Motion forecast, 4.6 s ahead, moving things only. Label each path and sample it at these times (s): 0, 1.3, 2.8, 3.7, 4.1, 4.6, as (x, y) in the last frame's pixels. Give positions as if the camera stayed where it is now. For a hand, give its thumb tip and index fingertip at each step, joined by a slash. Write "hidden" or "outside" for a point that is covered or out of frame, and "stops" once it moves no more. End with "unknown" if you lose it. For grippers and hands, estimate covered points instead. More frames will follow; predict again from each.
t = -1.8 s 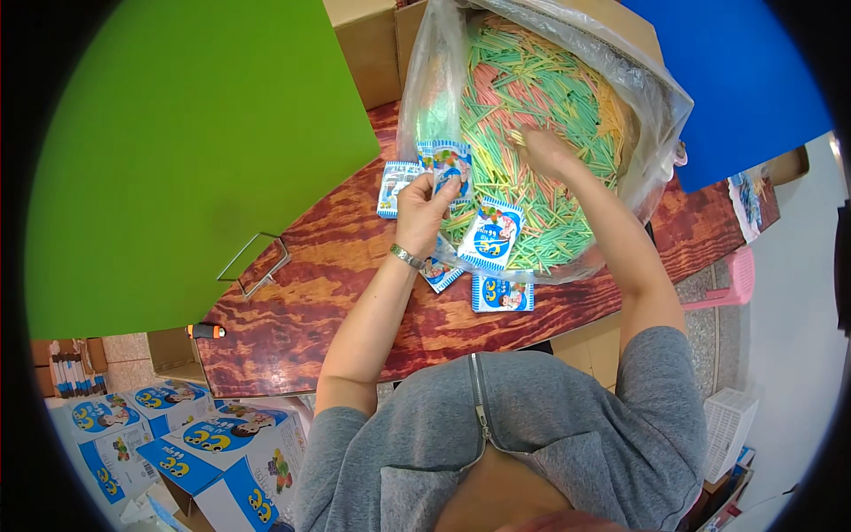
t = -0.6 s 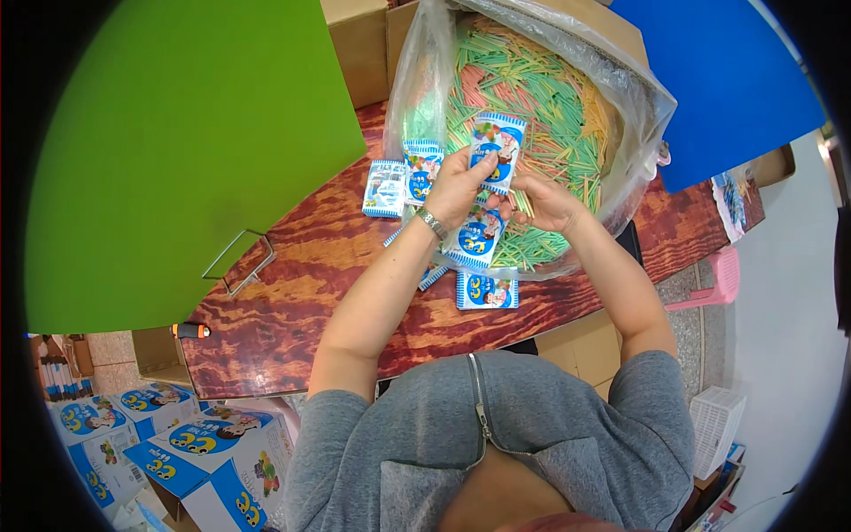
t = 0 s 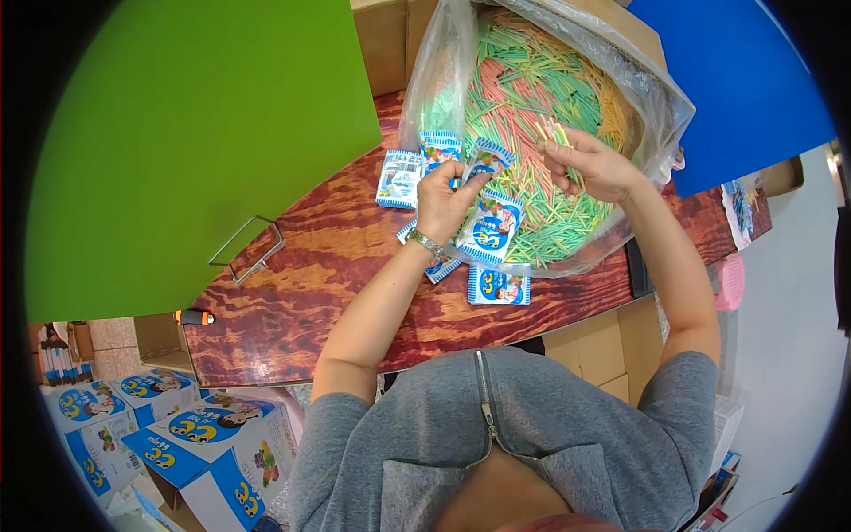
blue and white candy packet: (485, 164) (493, 164) (439, 166) stops
blue and white candy packet: (491, 226) (491, 226) (486, 227) (508, 210) (509, 203) (513, 211)
bunch of colored candy sticks: (556, 144) (513, 153) hidden hidden hidden hidden
left hand: (484, 177)/(473, 181) (499, 170)/(484, 163) (443, 197)/(442, 190) (490, 212)/(478, 174) (494, 203)/(495, 204) (503, 212)/(490, 215)
right hand: (542, 143)/(538, 156) (533, 177)/(527, 137) (490, 190)/(501, 175) (519, 191)/(513, 176) (509, 190)/(508, 186) (599, 163)/(593, 148)

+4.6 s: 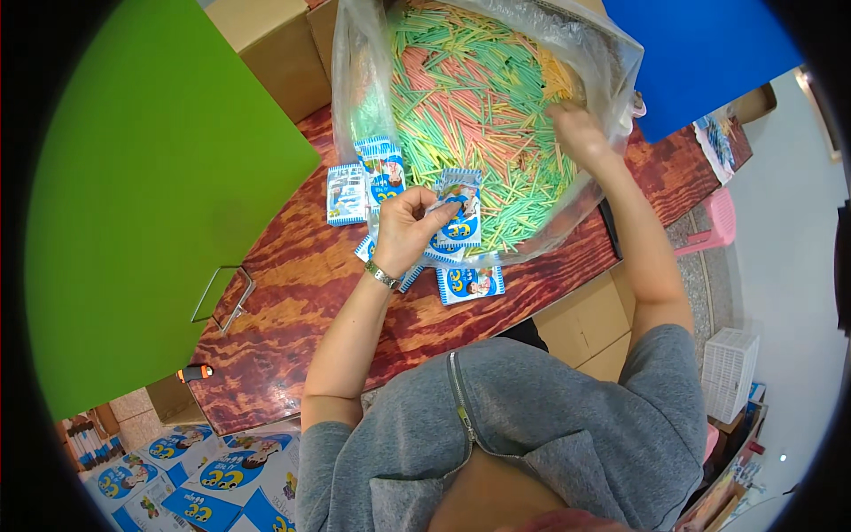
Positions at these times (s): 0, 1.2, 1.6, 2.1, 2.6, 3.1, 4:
blue and white candy packet: (457, 207) (419, 182) (426, 180) (417, 173) (424, 169) (411, 158) (373, 184)
blue and white candy packet: (448, 247) (448, 247) (448, 247) (448, 247) (448, 247) (448, 247) (444, 202)
left hand: (452, 208)/(440, 214) (435, 185)/(419, 183) (439, 185)/(420, 182) (444, 175)/(428, 176) (447, 169)/(436, 156) (424, 158)/(423, 149) (403, 196)/(397, 189)
right hand: (550, 129)/(541, 113) (473, 160)/(479, 142) (483, 150)/(484, 141) (486, 141)/(491, 139) (493, 143)/(488, 125) (466, 137)/(435, 99) (468, 189)/(475, 176)

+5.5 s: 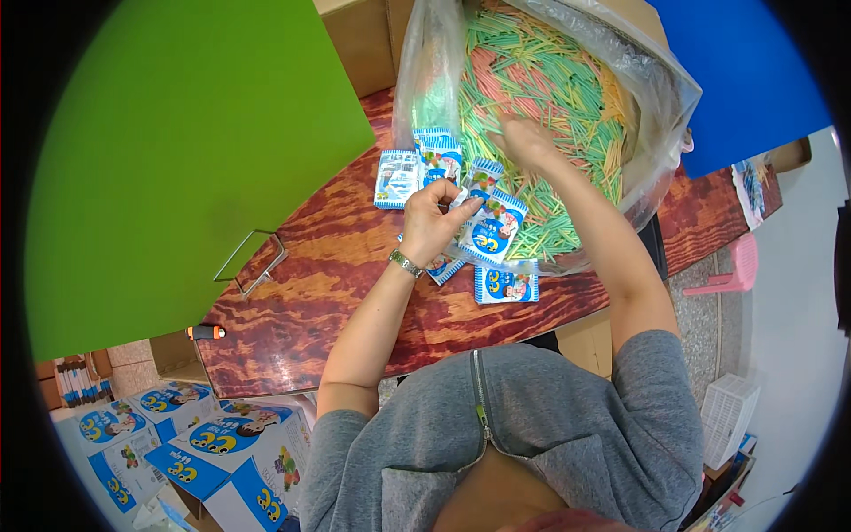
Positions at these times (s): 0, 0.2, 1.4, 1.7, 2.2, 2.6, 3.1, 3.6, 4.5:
blue and white candy packet: (477, 186) (470, 156) (521, 156) (498, 162) (506, 145) (480, 136) (479, 157) (470, 164) (445, 174)
bunch of colored candy sticks: hidden (509, 111) (544, 103) (550, 117) (539, 189) (537, 188) (520, 131) (505, 147) hidden
left hand: (476, 203)/(460, 205) (473, 175)/(467, 175) (512, 155)/(524, 145) (489, 156)/(503, 145) (495, 142)/(513, 136) (474, 135)/(489, 126) (476, 173)/(457, 177) (469, 170)/(456, 169) (433, 186)/(430, 173)
right hand: (490, 137)/(505, 126) (507, 121)/(517, 114) (518, 125)/(513, 120) (532, 130)/(524, 127) (522, 168)/(506, 169) (522, 155)/(506, 162) (519, 151)/(537, 133) (514, 166)/(535, 147) (453, 163)/(450, 145)

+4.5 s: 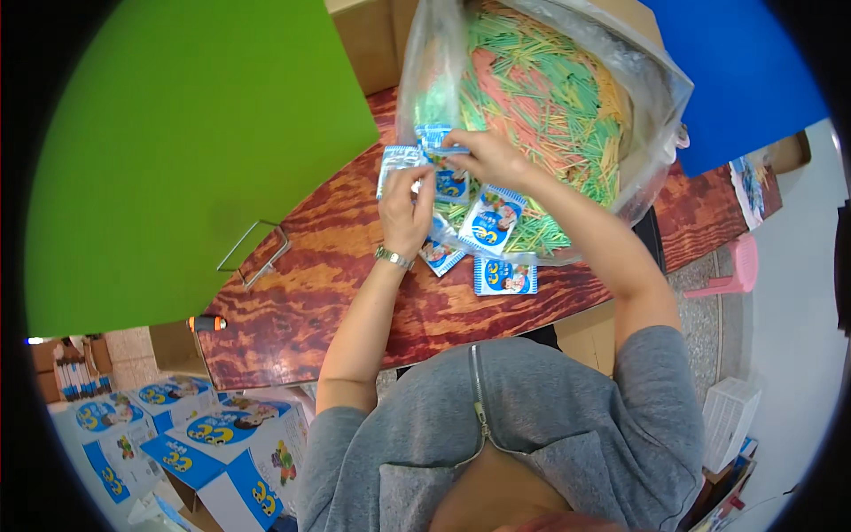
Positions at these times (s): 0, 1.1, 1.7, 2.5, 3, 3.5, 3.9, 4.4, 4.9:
blue and white candy packet: (445, 165) (434, 142) (434, 142) (434, 142) (434, 142) (434, 142) (434, 142) hidden hidden
blue and white candy packet: (492, 219) (503, 163) (472, 143) (452, 151) (462, 149) (454, 159) (461, 161) (445, 168) (439, 170)
bunch of colored candy sticks: hidden hidden hidden (516, 53) (500, 125) (495, 144) (491, 148) hidden hidden
left hand: (434, 178)/(431, 165) (497, 171)/(500, 176) (479, 163)/(458, 173) (462, 166)/(449, 169) (459, 165)/(447, 159) (447, 171)/(447, 157) (454, 170)/(452, 152) (432, 174)/(436, 161) (448, 202)/(449, 185)
right hand: (454, 156)/(450, 139) (503, 146)/(504, 136) (499, 27)/(505, 8) (511, 63)/(508, 66) (502, 143)/(513, 147) (506, 158)/(525, 162) (503, 172)/(507, 146) (460, 153)/(453, 130) (491, 192)/(509, 175)

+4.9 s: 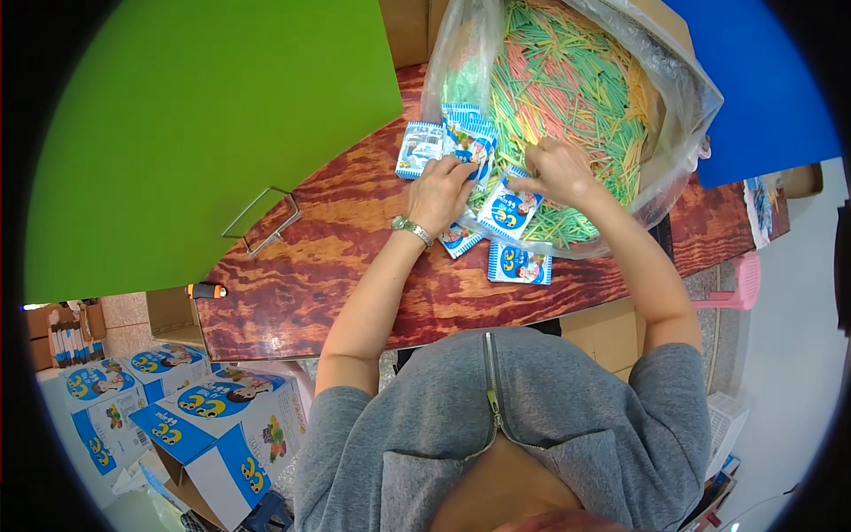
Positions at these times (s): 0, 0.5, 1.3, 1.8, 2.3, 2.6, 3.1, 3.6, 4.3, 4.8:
blue and white candy packet: (468, 150) (463, 124) stops
blue and white candy packet: (512, 203) (519, 170) (503, 149) (497, 141) (480, 144) (476, 152) (483, 150) (500, 121) (483, 139) (488, 149)
bunch of colored candy sticks: hidden hidden hidden hidden (563, 81) (544, 80) (534, 74) (540, 132) (530, 125) (520, 138)
left hand: (471, 184)/(473, 168) (514, 177)/(506, 167) (499, 174)/(480, 177) (490, 167)/(478, 169) (481, 159)/(472, 164) (479, 168)/(469, 174) (483, 169)/(473, 174) (501, 140)/(505, 123) (475, 157)/(464, 153) (473, 157)/(471, 149)
right hand: (515, 179)/(534, 164) (534, 159)/(533, 150) (510, 20)/outside (537, 26)/(540, 18) (560, 93)/(554, 99) (559, 85)/(561, 80) (545, 91)/(536, 84) (533, 143)/(535, 156) (533, 144)/(543, 136) (534, 156)/(555, 139)

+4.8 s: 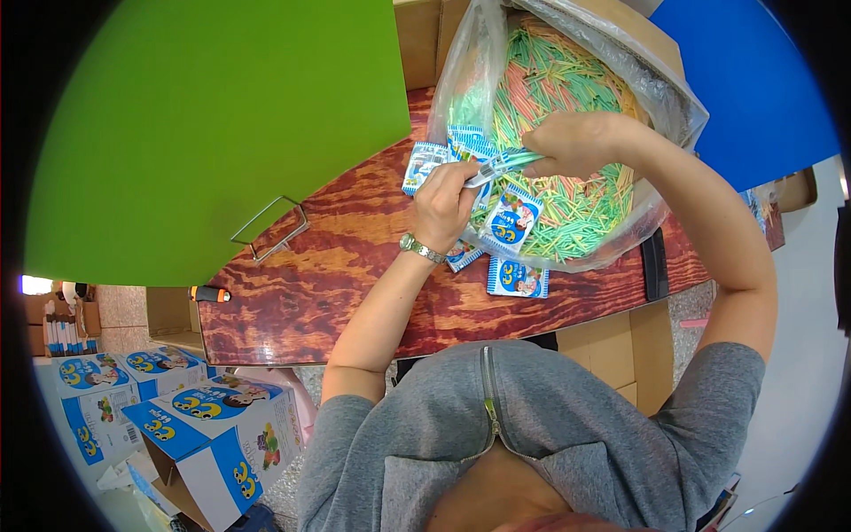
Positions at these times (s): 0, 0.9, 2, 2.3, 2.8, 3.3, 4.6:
blue and white candy packet: (489, 169) (492, 167) (473, 166) (473, 147) stops
blue and white candy packet: (511, 219) (511, 219) (508, 218) (518, 204) (517, 171) (499, 171) (504, 137)
left hand: (475, 176)/(474, 168) (485, 180)/(478, 172) (476, 203)/(477, 192) (500, 201)/(496, 182) (511, 184)/(505, 190) (495, 189)/(490, 189) (511, 145)/(515, 144)
right hand: (531, 175)/(551, 159) (538, 168)/(512, 117) (521, 205)/(537, 191) (539, 194)/(535, 183) (515, 159)/(517, 150) (537, 42)/(537, 33) (545, 170)/(537, 178)

